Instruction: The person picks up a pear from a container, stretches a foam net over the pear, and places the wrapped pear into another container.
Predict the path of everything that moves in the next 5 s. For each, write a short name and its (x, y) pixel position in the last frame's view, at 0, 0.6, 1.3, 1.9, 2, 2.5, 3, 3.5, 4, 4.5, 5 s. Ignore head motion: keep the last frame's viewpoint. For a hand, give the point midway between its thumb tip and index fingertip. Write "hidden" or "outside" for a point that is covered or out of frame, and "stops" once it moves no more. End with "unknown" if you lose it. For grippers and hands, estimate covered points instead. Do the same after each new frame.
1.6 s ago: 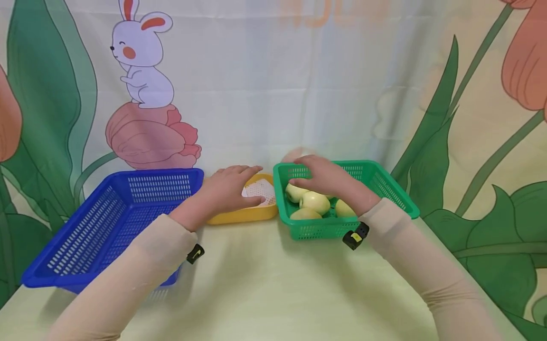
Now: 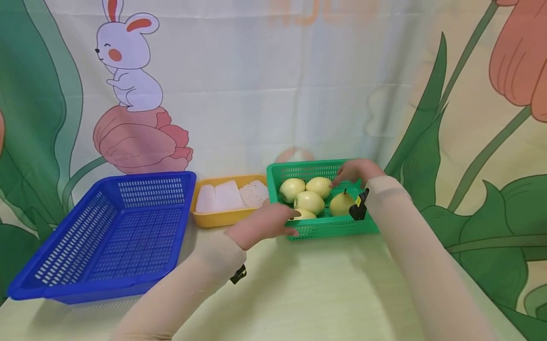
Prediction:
yellow pear: (342, 205) (342, 205) (338, 206) (337, 208) (336, 208) (339, 202) (336, 187) (326, 181) (310, 184) (288, 193) (271, 206)
left hand: (291, 220) (290, 220) (288, 220) (288, 220) (288, 221) (289, 220) (289, 220) (288, 217) (273, 213) (255, 216) (247, 224)
right hand: (321, 179) (325, 189) (326, 191) (327, 191) (327, 192) (326, 186) (319, 178) (308, 172) (295, 175) (276, 183) (259, 194)

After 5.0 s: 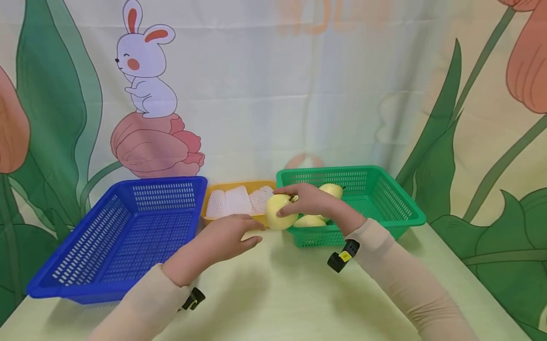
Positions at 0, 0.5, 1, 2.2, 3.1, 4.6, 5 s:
yellow pear: (281, 211) (264, 221) (255, 234) (252, 243) stops
left hand: (257, 229) (246, 244) (235, 253) (231, 265) (230, 267) (230, 204) (244, 193)
right hand: (269, 199) (253, 209) (245, 221) (241, 230) (241, 218) (266, 268) (274, 286)

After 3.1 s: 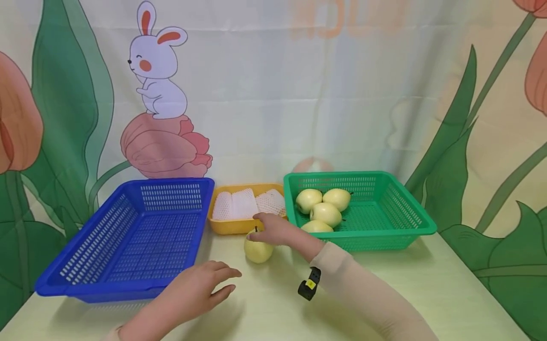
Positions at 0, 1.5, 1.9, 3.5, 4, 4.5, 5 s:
white foam net: (270, 202) (270, 202) (270, 202) (273, 208) (259, 198) (255, 178) (259, 201)
left hand: (236, 270) (237, 206) (251, 196) (267, 201) (260, 185) (251, 171) (248, 193)
right hand: (247, 220) (273, 272) (281, 291) (295, 283) (297, 275) (293, 266) (279, 220)

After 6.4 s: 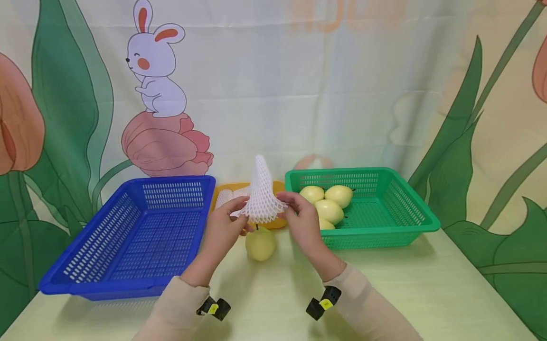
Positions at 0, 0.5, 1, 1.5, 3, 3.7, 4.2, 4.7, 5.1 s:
yellow pear: (261, 244) (261, 244) (261, 244) (261, 244) (261, 244) (261, 244) (261, 244) (269, 256) (270, 254)
white foam net: (262, 193) (260, 195) (257, 212) (256, 227) (260, 253) (261, 256) (259, 254) (261, 252) (264, 252)
left hand: (246, 202) (249, 211) (244, 225) (243, 235) (236, 262) (241, 267) (248, 249) (257, 236) (259, 241)
right hand: (273, 198) (271, 207) (269, 221) (267, 231) (283, 248) (282, 250) (276, 256) (283, 263) (285, 264)

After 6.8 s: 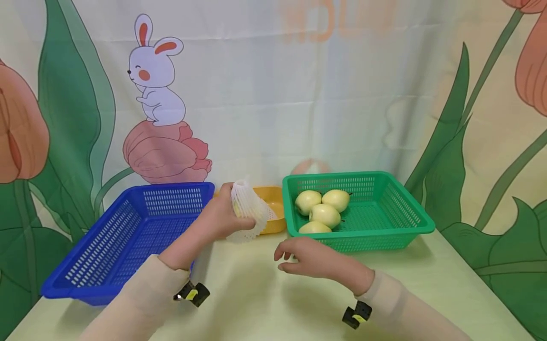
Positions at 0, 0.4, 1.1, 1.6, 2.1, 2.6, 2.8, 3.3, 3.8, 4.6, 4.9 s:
yellow pear: (249, 211) (233, 180) (221, 167) (210, 164) (197, 165) (188, 178) (186, 184) (184, 198) (182, 214) (183, 224) (182, 224)
white foam net: (248, 209) (233, 178) (221, 165) (210, 162) (196, 163) (188, 174) (186, 180) (184, 196) (183, 211) (183, 220) (182, 221)
left hand: (242, 199) (229, 170) (219, 159) (212, 158) (199, 159) (190, 168) (189, 173) (188, 188) (189, 202) (190, 210) (187, 205)
right hand: (272, 254) (244, 257) (203, 264) (178, 275) stops

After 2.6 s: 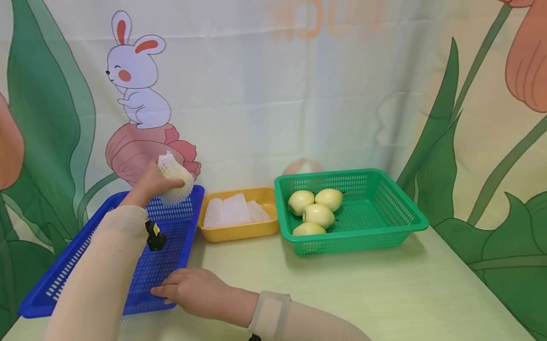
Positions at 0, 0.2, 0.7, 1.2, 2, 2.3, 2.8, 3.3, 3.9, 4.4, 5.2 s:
yellow pear: (176, 182) (174, 188) (173, 203) (172, 219) (173, 229) stops
white foam net: (175, 179) (173, 185) (172, 201) (172, 217) (173, 226) (171, 227) (166, 227) stops
left hand: (178, 172) (177, 177) (177, 192) (178, 206) (179, 214) (177, 209) (194, 191) (245, 212) (282, 228) (299, 234) (299, 235)
right hand: (166, 283) (166, 283) (167, 283) (167, 283) (167, 283) (168, 284) (204, 260) (273, 201) (303, 167) (313, 156) (323, 171)

